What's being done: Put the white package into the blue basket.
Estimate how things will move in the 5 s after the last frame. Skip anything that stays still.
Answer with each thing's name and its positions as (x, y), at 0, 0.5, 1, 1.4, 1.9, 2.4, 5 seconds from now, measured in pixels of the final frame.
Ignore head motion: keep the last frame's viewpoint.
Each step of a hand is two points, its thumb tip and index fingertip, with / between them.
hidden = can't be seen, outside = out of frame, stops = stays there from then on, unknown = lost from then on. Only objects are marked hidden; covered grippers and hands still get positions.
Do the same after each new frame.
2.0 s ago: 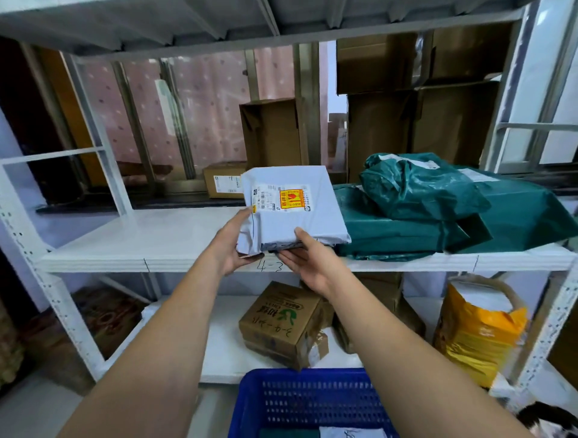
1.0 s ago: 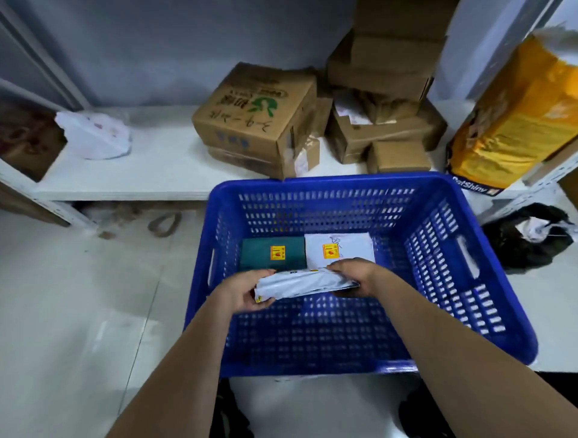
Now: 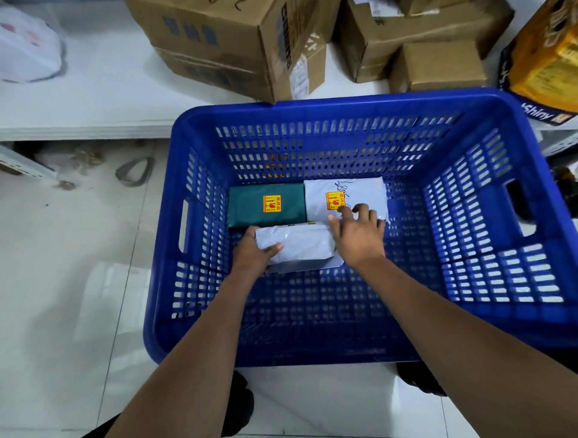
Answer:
wide white package with printed label: (299, 247) (307, 245) (307, 245) (309, 247) (304, 246) (301, 249) (306, 257)
left hand: (282, 244)/(264, 233) (303, 232)/(298, 226) (301, 229)/(286, 235) (264, 224)/(269, 234) (257, 222)/(270, 239) (296, 222)/(279, 224) (266, 240)/(272, 248)
right hand: (334, 216)/(344, 209) (305, 228)/(323, 236) (320, 215)/(329, 231) (354, 216)/(342, 227) (354, 211)/(343, 229) (311, 258)/(319, 232) (342, 232)/(338, 241)

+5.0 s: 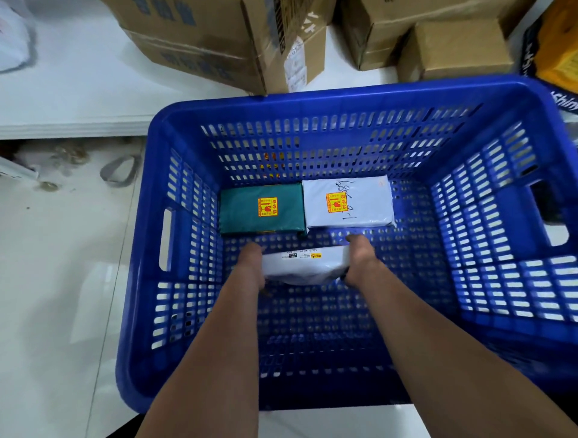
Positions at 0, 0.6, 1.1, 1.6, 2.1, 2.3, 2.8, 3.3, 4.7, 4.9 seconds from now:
wide white package with printed label: (305, 265) (303, 266) (311, 273) (299, 266) (294, 267) (292, 271) (304, 271) (304, 274) (286, 258) (304, 285)
left hand: (261, 247)/(268, 255) (264, 259)/(271, 269) (284, 274)/(289, 292) (264, 284)/(260, 265) (321, 273)/(313, 244) (312, 276)/(304, 240) (269, 255)/(270, 275) (266, 263)/(268, 272) (243, 270)/(245, 289) (245, 253)/(243, 258)
right hand: (344, 237)/(340, 247) (334, 246)/(328, 250) (346, 255)/(333, 255) (338, 274)/(343, 249) (340, 274)/(342, 246) (319, 265)/(318, 231) (339, 253)/(336, 261) (337, 254)/(333, 265) (320, 257)/(321, 234) (323, 270)/(327, 245)

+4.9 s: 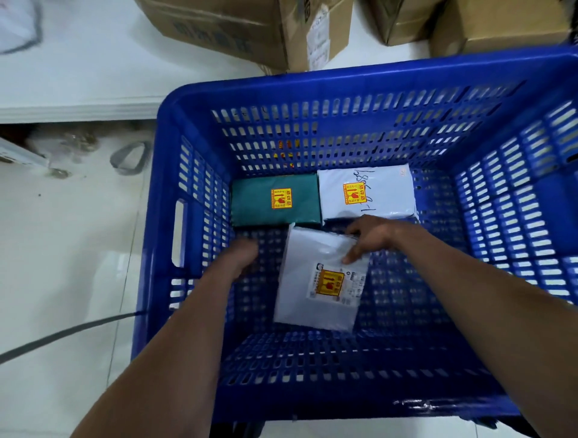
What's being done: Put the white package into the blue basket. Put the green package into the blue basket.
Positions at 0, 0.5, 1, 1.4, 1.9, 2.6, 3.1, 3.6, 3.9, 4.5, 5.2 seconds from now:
wide white package with printed label: (322, 278) (275, 272) (273, 269) stops
narrow white package with black mark: hidden hidden hidden hidden hidden hidden hidden hidden hidden outside (382, 241)
left hand: (259, 244)/(257, 249) (259, 254)/(243, 248) (253, 259)/(244, 252) (254, 257)/(248, 252) (267, 194)/(269, 201) unknown
right hand: (342, 263)/(344, 237) (285, 236)/(301, 229) (293, 253)/(305, 250) (296, 254)/(303, 250) (340, 208)/(344, 211) unknown

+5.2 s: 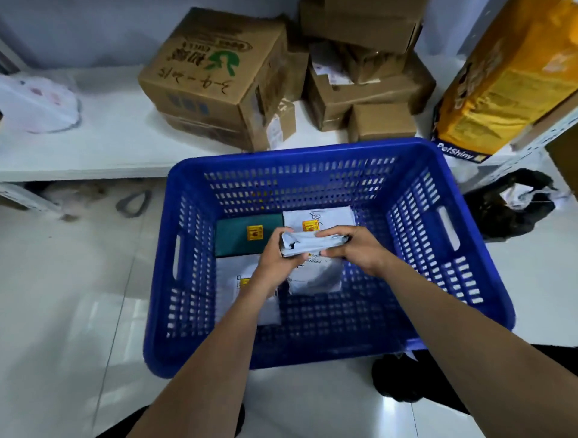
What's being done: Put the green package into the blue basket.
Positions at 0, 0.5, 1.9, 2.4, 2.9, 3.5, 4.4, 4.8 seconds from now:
narrow white package with black mark: (314, 256) (318, 262) (327, 263) (326, 266) (326, 268) (326, 267) (322, 274) (314, 258)
left hand: (307, 257)/(296, 238) (305, 260)/(300, 248) (302, 249)/(311, 248) unknown
right hand: (322, 255)/(318, 239) (325, 256)/(321, 248) (345, 245)/(339, 254) unknown

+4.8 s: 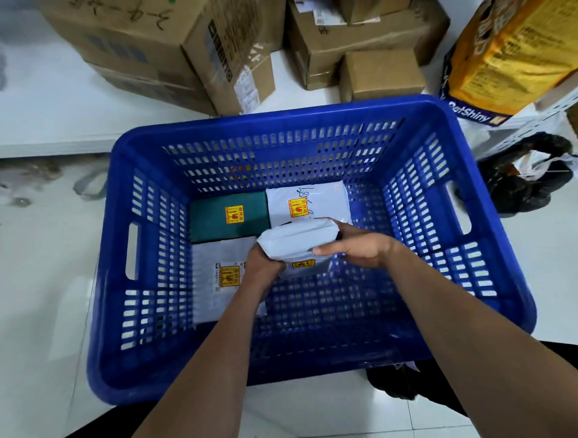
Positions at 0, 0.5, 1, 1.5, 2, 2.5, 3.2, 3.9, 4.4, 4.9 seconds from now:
narrow white package with black mark: (299, 246) (305, 250) (313, 252) (302, 254) (302, 262) (303, 265) (301, 262) (301, 244) (342, 223) (373, 207)
left hand: (286, 268)/(281, 241) (313, 248)/(288, 223) (300, 235)/(296, 242) (283, 230)/(284, 245) (279, 240)/(291, 254) (282, 250)/(284, 256) (286, 252)/(287, 263) (289, 243)/(301, 256) (321, 236)/(332, 252) (363, 222)/(376, 223)
right hand: (313, 254)/(303, 229) (316, 232)/(314, 233) (323, 219)/(320, 223) (313, 230)/(313, 239) (323, 239)/(315, 252) (315, 248)/(313, 258) (314, 246)/(315, 258) (352, 240)/(346, 243) (355, 229)/(361, 225) (389, 220)/(401, 216)

